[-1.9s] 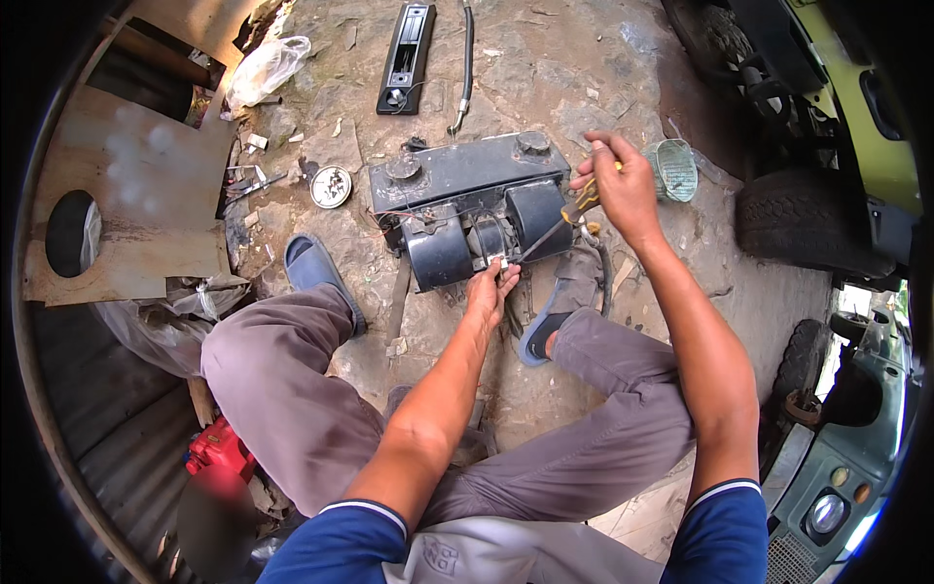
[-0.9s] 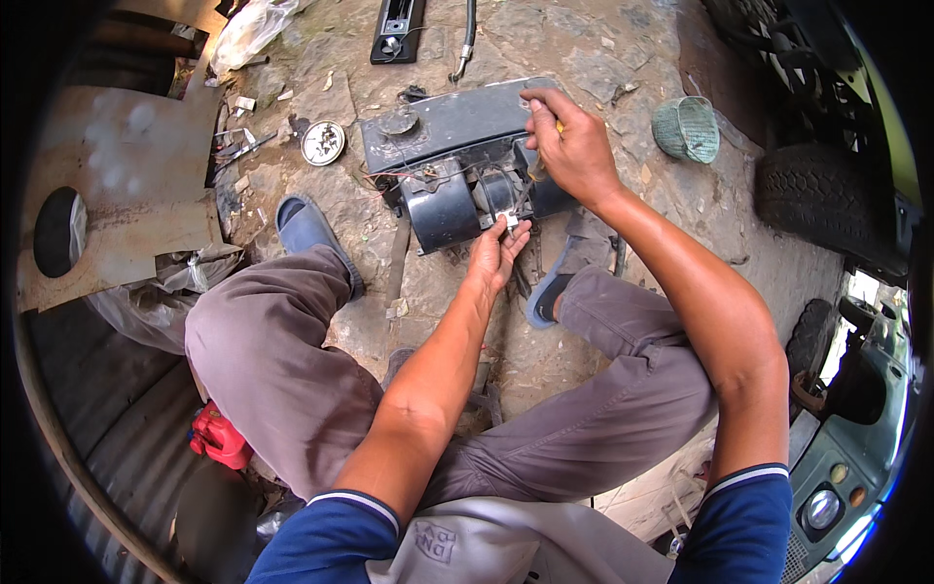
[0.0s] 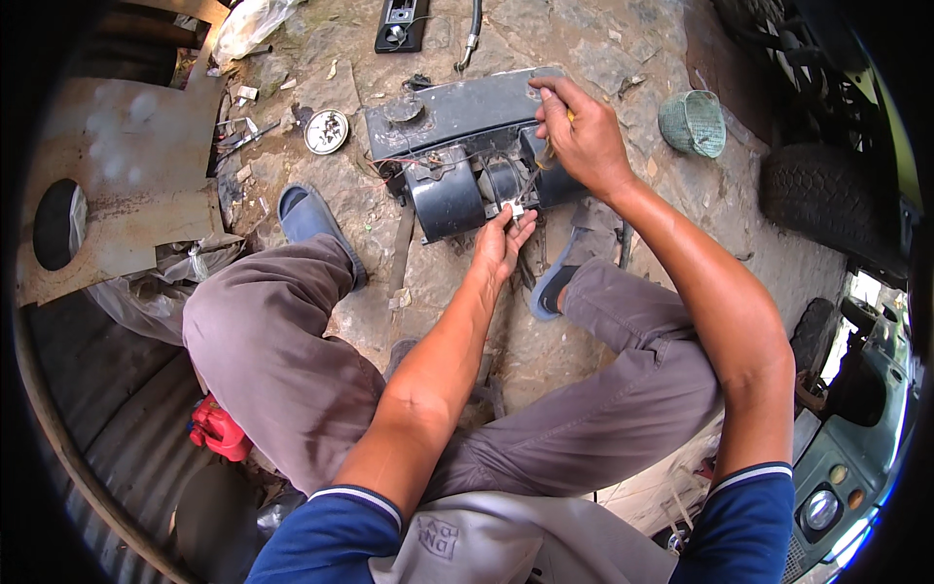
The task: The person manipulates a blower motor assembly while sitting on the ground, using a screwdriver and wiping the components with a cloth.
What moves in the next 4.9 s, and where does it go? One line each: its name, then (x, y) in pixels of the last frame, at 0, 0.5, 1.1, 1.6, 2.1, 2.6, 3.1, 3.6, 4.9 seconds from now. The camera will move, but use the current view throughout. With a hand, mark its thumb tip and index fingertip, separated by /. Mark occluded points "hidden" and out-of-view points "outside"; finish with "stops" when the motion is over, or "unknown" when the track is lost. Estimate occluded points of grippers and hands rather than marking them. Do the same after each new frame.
yellow-handled screwdriver: (544, 161) (544, 160) (554, 160) (545, 167) (535, 163) (540, 166) (533, 170) (524, 168) (532, 166)
right hand: (544, 95)/(535, 87) (540, 102)/(526, 93) (564, 95)/(552, 90) (537, 114)/(525, 105) (533, 145)/(538, 124) (539, 136)/(562, 123) (518, 142)/(534, 117) (512, 148)/(531, 128) (521, 145)/(531, 122)

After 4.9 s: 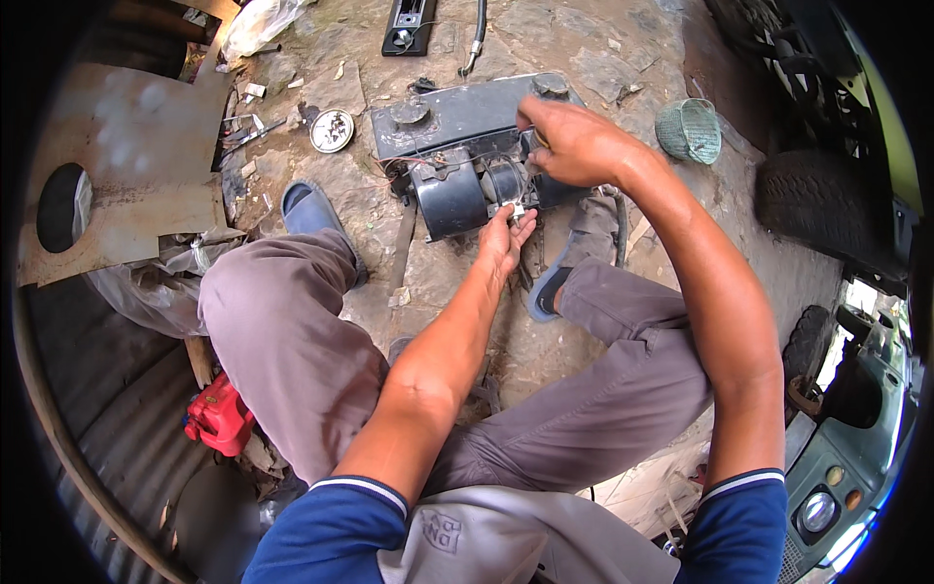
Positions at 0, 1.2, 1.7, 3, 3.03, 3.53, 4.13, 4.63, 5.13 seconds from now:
yellow-handled screwdriver: (531, 165) hidden (545, 161) hidden hidden (630, 123) (583, 206) (564, 238) (541, 230)
left hand: (509, 206)/(514, 207) (504, 208)/(508, 210) (507, 207)/(510, 208) (503, 207)/(512, 207) (503, 207)/(511, 207) (496, 204)/(508, 207) (502, 230)/(494, 214) (487, 246)/(488, 222) (475, 251)/(471, 235)
right hand: (521, 144)/(531, 123) (534, 146)/(535, 133) (546, 160)/(547, 138) (527, 140)/(549, 130) (527, 140)/(549, 127) (630, 84)/(639, 76) (607, 206)/(606, 197) (578, 256)/(575, 249) (551, 240)/(549, 238)

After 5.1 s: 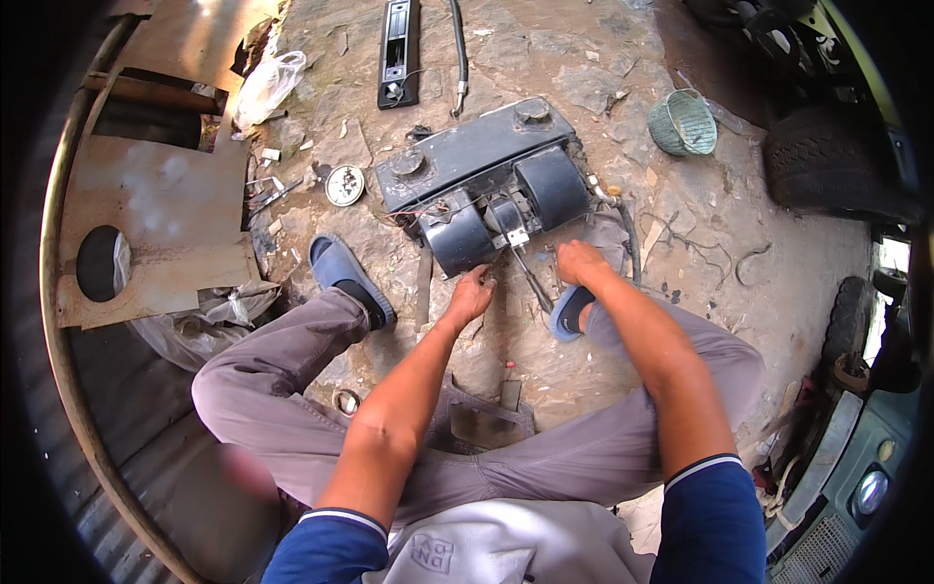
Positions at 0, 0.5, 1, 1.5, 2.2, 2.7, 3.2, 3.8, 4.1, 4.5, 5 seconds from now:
yellow-handled screwdriver: (549, 251) (532, 283) hidden hidden hidden (507, 302) stops
small metal screw: hidden hidden hidden hidden (361, 177) (328, 248) (506, 243) (500, 275) (502, 264) (491, 258) (495, 253)
left hand: (493, 281)/(489, 265) (299, 211)/(296, 179) (240, 190)/(235, 171) (288, 287)/(289, 280) (296, 292)/(293, 285) (277, 238)/(280, 225) (464, 241)/(468, 210) (492, 284)/(499, 267) (493, 270)/(494, 265) (491, 260)/(474, 265) (492, 245)/(482, 263)
right hand: (565, 261)/(564, 259) (516, 286)/(515, 279) (504, 291)/(503, 282) (336, 217)/(346, 218) (359, 178)/(368, 172) (327, 250)/(337, 254) (509, 249)/(520, 255) (511, 275)/(512, 290) (511, 258)/(510, 277) (496, 254)/(504, 271) (500, 254)/(505, 270)

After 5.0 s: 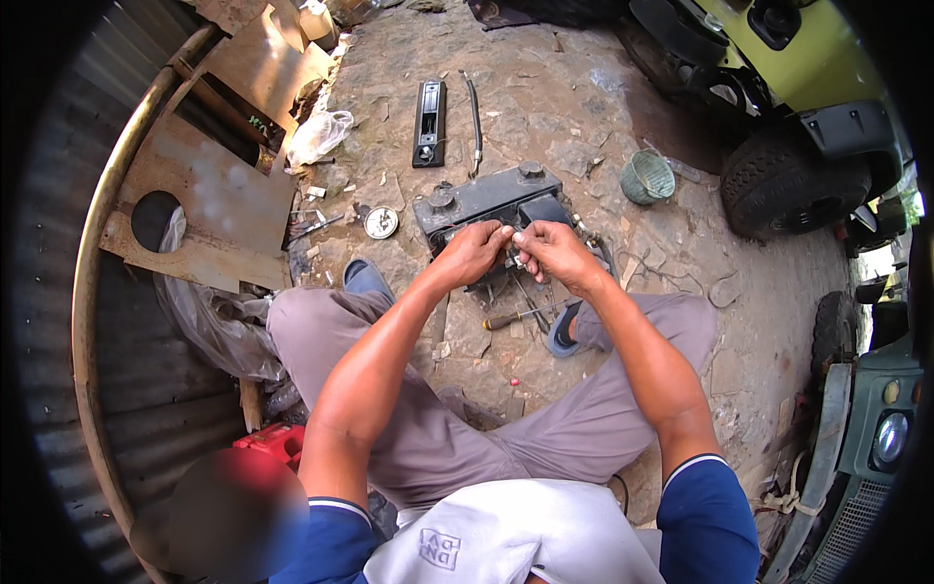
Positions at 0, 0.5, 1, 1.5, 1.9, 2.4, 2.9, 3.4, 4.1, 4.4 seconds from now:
small metal screw: (512, 237) (512, 237) (517, 234) (514, 243) (512, 239) (512, 237) (513, 229) (513, 233) (527, 254) (525, 259)
left hand: (511, 228)/(502, 248) (511, 228)/(500, 251) (518, 238)/(508, 253) (514, 245)/(508, 245) (508, 238)/(501, 248) (508, 236)/(502, 248) (501, 229)/(501, 226) (501, 228)/(503, 235) (515, 313)/(517, 312) (519, 297)/(521, 296)
right hand: (516, 232)/(519, 250) (514, 237)/(522, 244) (524, 232)/(520, 239) (521, 237)/(520, 237) (522, 235)/(518, 238) (524, 233)/(518, 237) (530, 224)/(526, 232) (524, 227)/(521, 232) (532, 252)/(532, 251) (528, 257)/(530, 257)

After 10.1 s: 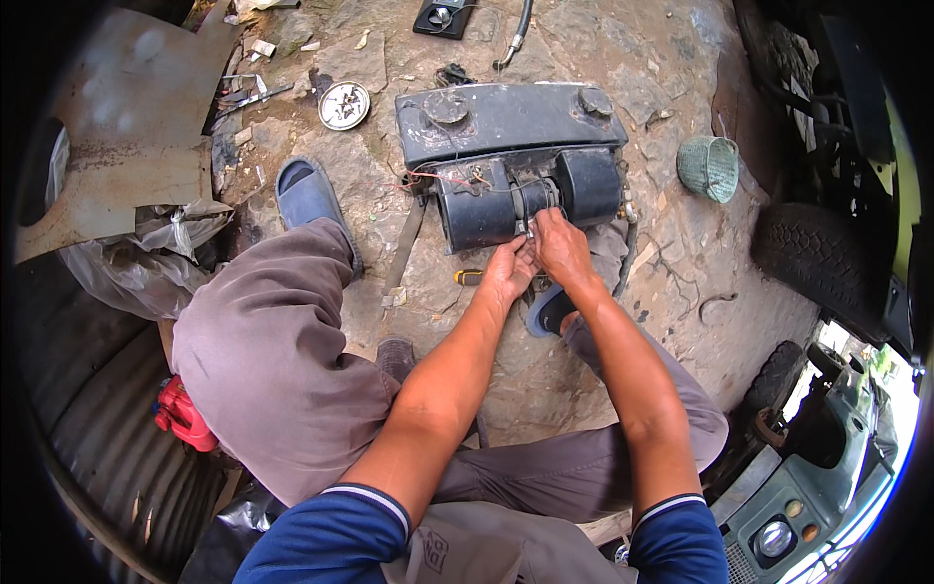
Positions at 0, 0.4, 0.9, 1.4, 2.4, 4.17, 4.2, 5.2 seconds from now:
black blower motor assembly: (512, 158) (512, 158) (512, 158) (512, 158) (512, 158) (512, 158) (512, 158) (511, 136)
left hand: (522, 234)/(528, 230) (520, 234)/(527, 229) (520, 235)/(528, 230) (522, 234)/(530, 225) (524, 235)/(530, 225) (523, 232)/(530, 224) (524, 232)/(531, 224) (525, 194)/(536, 189)
right hand: (536, 228)/(540, 225) (535, 228)/(539, 225) (534, 226)/(541, 226) (533, 225)/(539, 225) (535, 225)/(538, 222) (533, 226)/(540, 226) (534, 226)/(540, 226) (537, 176)/(542, 174)

